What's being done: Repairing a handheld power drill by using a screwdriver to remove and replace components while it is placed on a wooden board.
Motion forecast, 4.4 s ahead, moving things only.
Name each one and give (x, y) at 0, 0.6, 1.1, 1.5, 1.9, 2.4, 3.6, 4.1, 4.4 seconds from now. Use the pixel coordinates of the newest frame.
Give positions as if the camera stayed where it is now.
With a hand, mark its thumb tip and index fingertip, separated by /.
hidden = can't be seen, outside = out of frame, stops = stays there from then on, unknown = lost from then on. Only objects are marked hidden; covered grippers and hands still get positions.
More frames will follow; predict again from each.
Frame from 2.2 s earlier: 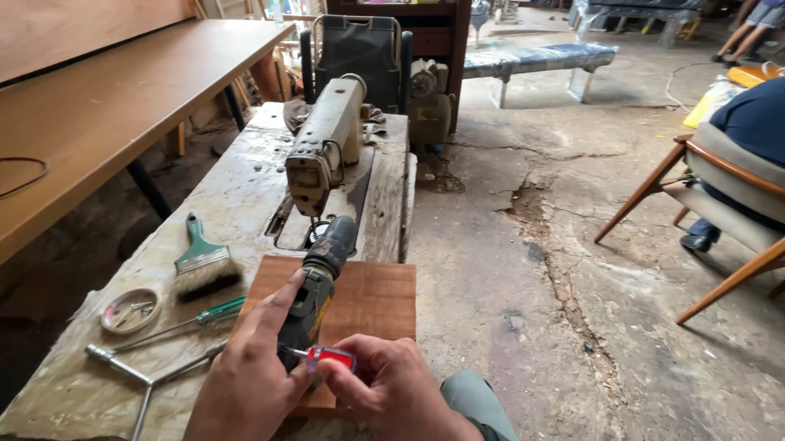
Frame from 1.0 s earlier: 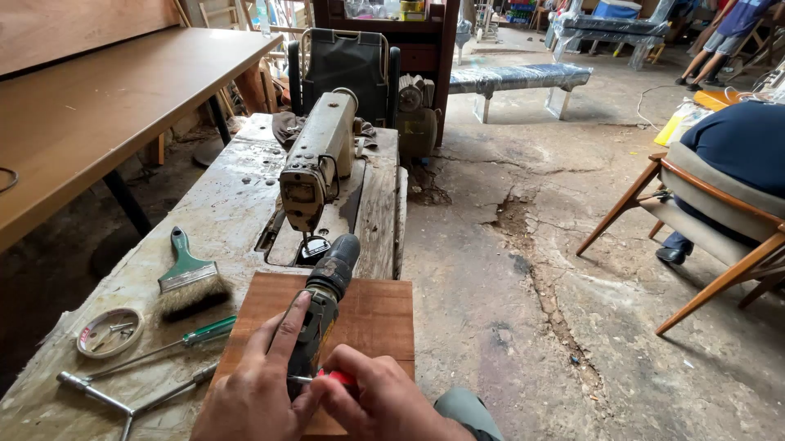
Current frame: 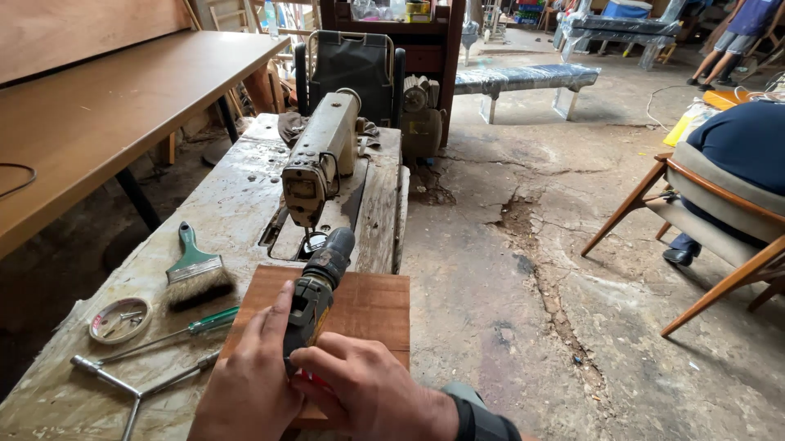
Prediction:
stubby red-handled screwdriver: (309, 383) (328, 362) (324, 369) (321, 362) (330, 354) (322, 355) (321, 357) (330, 353) (332, 351)
left hand: (299, 373)/(284, 276) (310, 374)/(285, 271) (305, 379)/(282, 279) (307, 369)/(286, 273) (314, 370)/(288, 274) (311, 370)/(284, 273) (309, 369)/(283, 275) (319, 363)/(282, 276) (315, 355)/(280, 276)
right hand: (301, 386)/(297, 364) (309, 378)/(312, 353) (305, 378)/(304, 361) (311, 404)/(302, 361) (311, 370)/(305, 342) (307, 368)/(307, 344) (307, 371)/(308, 350) (315, 374)/(311, 342) (311, 361)/(316, 345)

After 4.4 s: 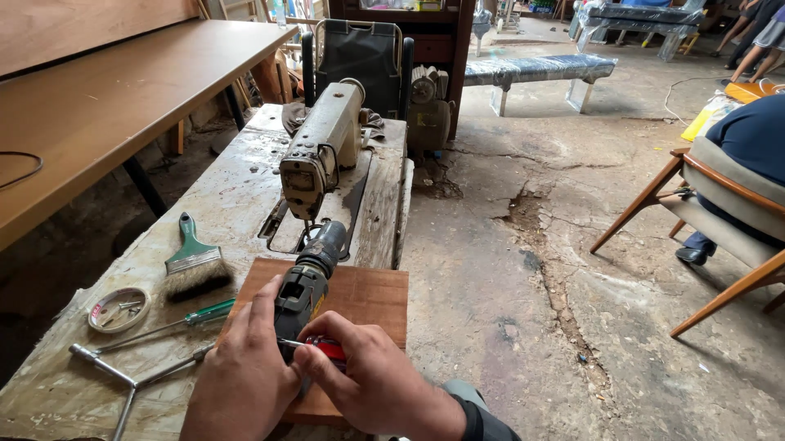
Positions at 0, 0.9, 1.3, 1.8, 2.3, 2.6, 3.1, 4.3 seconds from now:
right hand: (298, 360)/(304, 343) (297, 367)/(297, 331) (306, 346)/(303, 345) (309, 351)/(302, 346) (302, 371)/(291, 347) (305, 346)/(304, 339) (307, 359)/(297, 345) (313, 338)/(301, 345)

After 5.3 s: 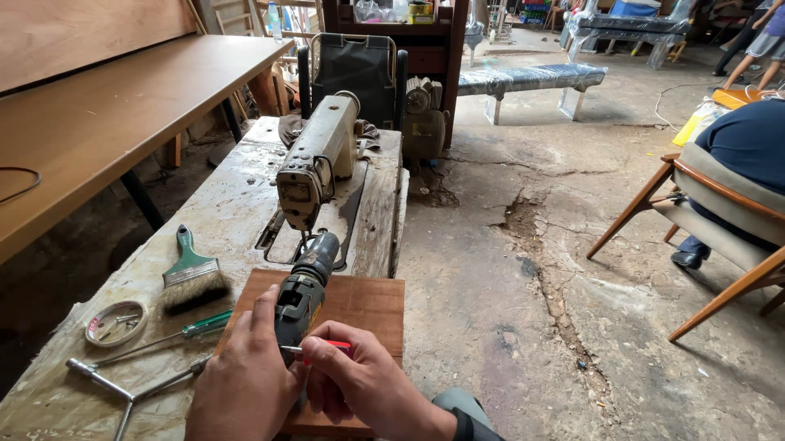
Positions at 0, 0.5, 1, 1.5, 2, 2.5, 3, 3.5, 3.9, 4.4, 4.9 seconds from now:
stubby red-handled screwdriver: (321, 349) (320, 355) (316, 354) (321, 349) (325, 345) (310, 372) (322, 354) (323, 358) (310, 365) (319, 359) (331, 354)
right hand: (308, 342)/(302, 361) (300, 357)/(295, 359) (297, 364)/(297, 355) (296, 370)/(309, 334) (307, 338)/(302, 359) (303, 379)/(291, 353) (307, 358)/(309, 354) (309, 346)/(299, 357) (299, 383)/(291, 359) (304, 353)/(303, 360) (306, 341)/(311, 360)

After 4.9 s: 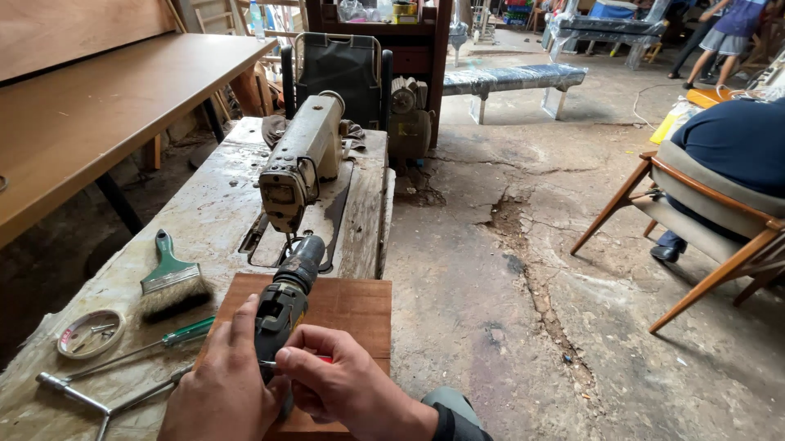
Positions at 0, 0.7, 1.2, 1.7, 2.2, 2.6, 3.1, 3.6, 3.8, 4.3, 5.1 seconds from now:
stubby red-handled screwdriver: (309, 361) (303, 362) (311, 361) (303, 371) (319, 366) (326, 374) (326, 373) (320, 370) (313, 367) (303, 359) (295, 357)
black and yellow power drill: (283, 307) (283, 311) (283, 313) (283, 315) (296, 310) (300, 309) (294, 303) (285, 295) (287, 294) (289, 295) (282, 294)
left hand: (279, 376)/(245, 298) (288, 377)/(247, 300) (299, 375)/(245, 301) (291, 381)/(246, 310) (308, 357)/(262, 301) (292, 353)/(266, 301) (305, 354)/(263, 288) (299, 357)/(258, 286) (293, 365)/(255, 282) (289, 372)/(262, 280) (280, 362)/(252, 277)
right hand: (283, 349)/(289, 368) (275, 378)/(277, 372) (302, 365)/(300, 353) (296, 361)/(289, 380) (311, 357)/(306, 358) (315, 367)/(311, 372) (314, 371)/(313, 363) (307, 365)/(311, 355) (298, 367)/(302, 357) (291, 347)/(293, 357) (278, 371)/(281, 340)

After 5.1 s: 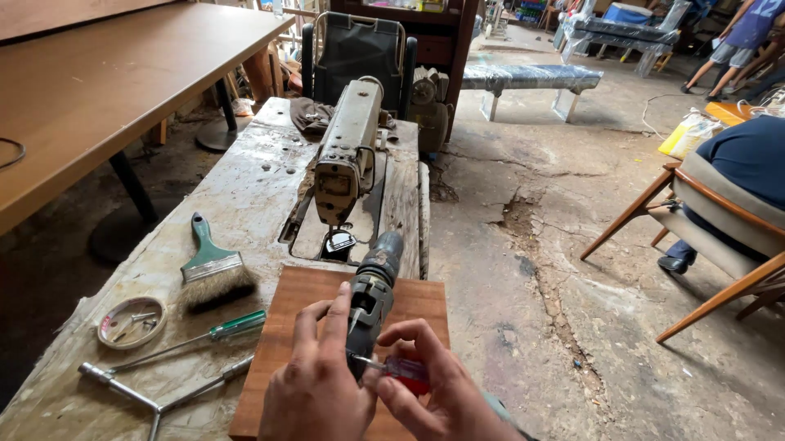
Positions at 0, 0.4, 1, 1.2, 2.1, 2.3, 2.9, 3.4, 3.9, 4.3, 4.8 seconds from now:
right hand: (382, 387)/(380, 352) (404, 367)/(388, 362) (396, 368)/(376, 370) stops

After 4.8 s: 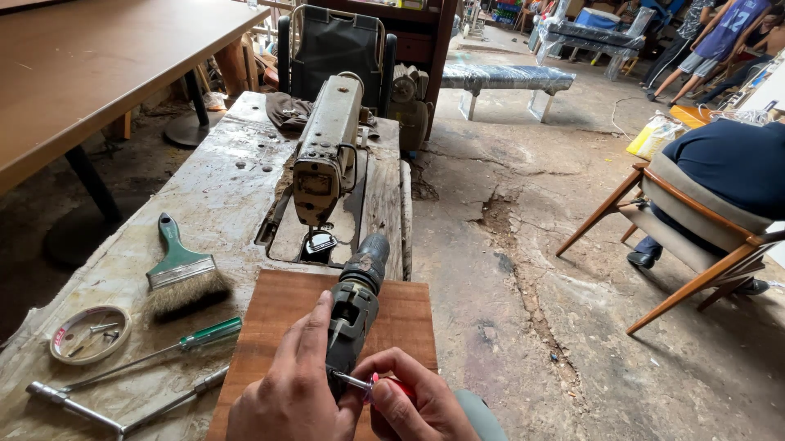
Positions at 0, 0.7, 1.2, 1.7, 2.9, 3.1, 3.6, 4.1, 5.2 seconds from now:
stubby red-handled screwdriver: (379, 388) (379, 389) (378, 390) (378, 391) (409, 373) (413, 367) (412, 382) (397, 380) (395, 393)
left hand: (358, 396)/(321, 284) (357, 399)/(322, 285) (359, 398)/(322, 287) (361, 399)/(323, 288) (371, 371)/(329, 278) (369, 380)/(341, 282) (364, 385)/(348, 285) stops
right hand: (379, 383)/(361, 381) (379, 383)/(359, 382) (380, 384)/(361, 383) (380, 385)/(362, 383) (400, 393)/(395, 358) (408, 396)/(399, 348) (413, 390)/(400, 362) (405, 382)/(382, 370) (376, 409)/(377, 376)

